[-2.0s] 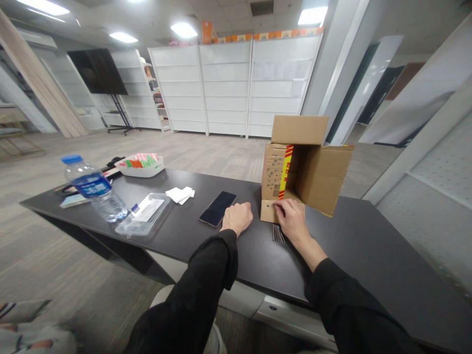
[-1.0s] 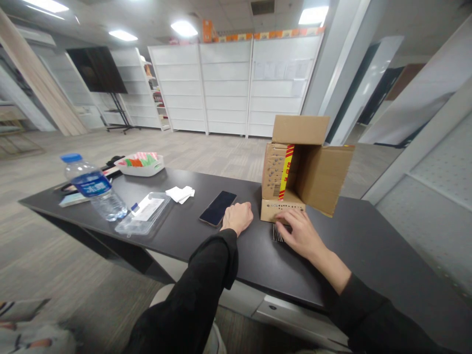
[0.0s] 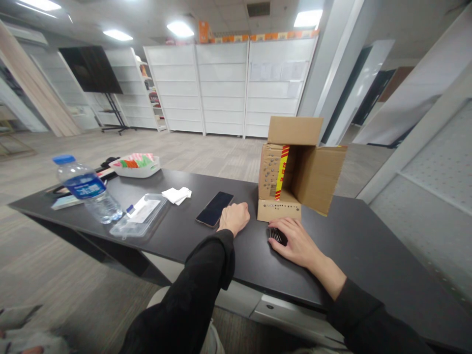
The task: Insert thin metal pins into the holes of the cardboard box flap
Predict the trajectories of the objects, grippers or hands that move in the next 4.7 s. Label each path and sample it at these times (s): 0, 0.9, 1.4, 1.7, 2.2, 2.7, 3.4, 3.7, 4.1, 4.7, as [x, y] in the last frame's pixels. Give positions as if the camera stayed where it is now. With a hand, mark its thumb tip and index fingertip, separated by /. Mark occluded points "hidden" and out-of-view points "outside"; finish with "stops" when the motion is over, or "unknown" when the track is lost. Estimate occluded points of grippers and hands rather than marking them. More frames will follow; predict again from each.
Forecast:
thin metal pin: hidden hidden [271, 220] [278, 205] [279, 202] [277, 202] [275, 204] [274, 205] [275, 206] hidden
right hand: [272, 240]/[269, 230] [270, 236]/[268, 232] [273, 222]/[269, 224] [280, 207]/[275, 207] [281, 204]/[276, 204] [279, 205]/[275, 205] [277, 204]/[275, 206] [276, 205]/[276, 207] [280, 206]/[279, 208] [277, 236]/[274, 230]

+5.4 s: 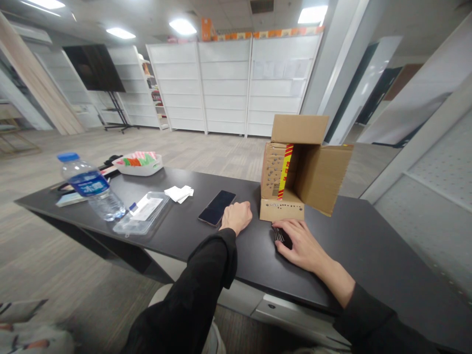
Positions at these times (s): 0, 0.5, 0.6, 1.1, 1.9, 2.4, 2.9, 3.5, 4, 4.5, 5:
right hand: [279, 243]/[273, 229] [278, 241]/[272, 229] [278, 240]/[272, 229] [276, 238]/[272, 229] [286, 208]/[282, 206] [287, 205]/[282, 202] [285, 205]/[280, 203] stops

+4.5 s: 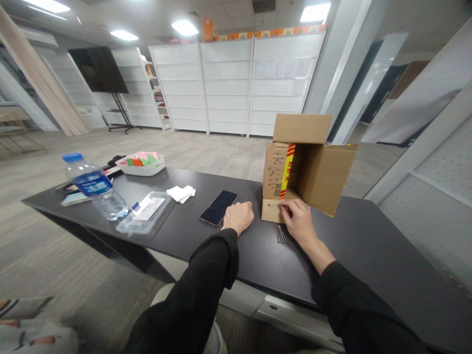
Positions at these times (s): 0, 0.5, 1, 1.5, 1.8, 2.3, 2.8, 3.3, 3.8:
right hand: [283, 208]/[280, 206] [284, 208]/[280, 205] [284, 208]/[280, 205] [289, 211]/[284, 206] [288, 227]/[283, 219] [282, 237]/[277, 227] [280, 240]/[275, 226] stops

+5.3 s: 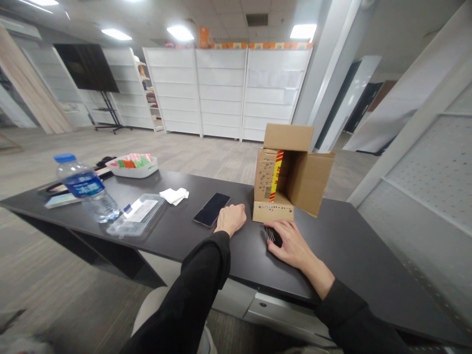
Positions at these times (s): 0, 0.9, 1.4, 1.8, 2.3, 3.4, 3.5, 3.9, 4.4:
thin metal pin: hidden hidden hidden hidden [273, 215] [276, 205] [276, 204] [273, 204] [272, 206]
left hand: [241, 210]/[241, 214] [242, 211]/[242, 214] [243, 212]/[243, 214] [243, 212]/[243, 214] [242, 212]/[243, 214] [244, 211]/[250, 206] [245, 210]/[251, 204] [247, 210]/[252, 202] [245, 210]/[250, 200]
right hand: [271, 241]/[264, 228] [270, 241]/[264, 229] [270, 237]/[264, 230] [271, 234]/[264, 230] [277, 218]/[270, 216] [279, 207]/[274, 205] [279, 207]/[273, 204] [276, 207]/[271, 204] [275, 207]/[272, 207]

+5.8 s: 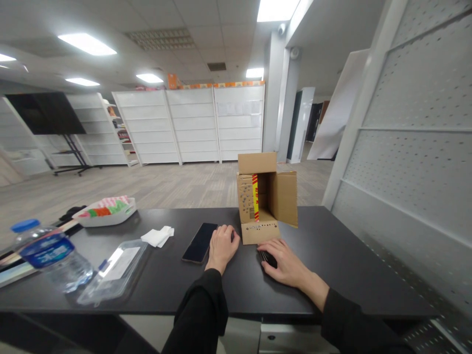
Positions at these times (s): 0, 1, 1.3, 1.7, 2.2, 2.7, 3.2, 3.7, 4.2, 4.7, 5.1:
thin metal pin: hidden hidden hidden [263, 242] [269, 222] [266, 223] [262, 224] [261, 224] [263, 226] hidden hidden
right hand: [267, 262]/[258, 252] [263, 258]/[257, 253] [264, 252]/[257, 251] [266, 243]/[261, 243] [271, 224]/[267, 223] [269, 225]/[264, 224] [266, 226]/[261, 225] [264, 226]/[260, 226] [267, 227]/[263, 226] [269, 234]/[262, 230] [266, 251]/[257, 246]

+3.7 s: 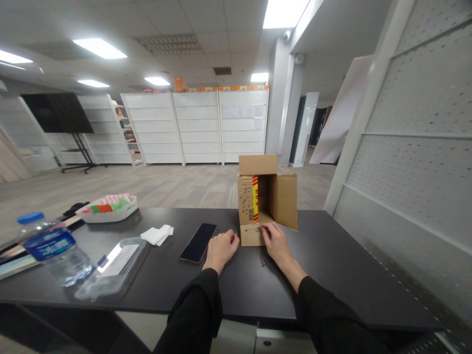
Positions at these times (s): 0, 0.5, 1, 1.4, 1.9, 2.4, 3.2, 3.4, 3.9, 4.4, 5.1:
thin metal pin: hidden hidden hidden hidden hidden hidden [260, 235] [266, 228] [267, 225] [265, 225] [262, 229]
right hand: [263, 228]/[259, 228] [266, 230]/[262, 229] [268, 237]/[262, 232] [265, 253]/[256, 248] [264, 256]/[255, 252] [260, 256]/[255, 260] [262, 236]/[261, 237] [267, 230]/[267, 228] [270, 226]/[269, 225] [269, 227]/[266, 227] [266, 231]/[262, 230]

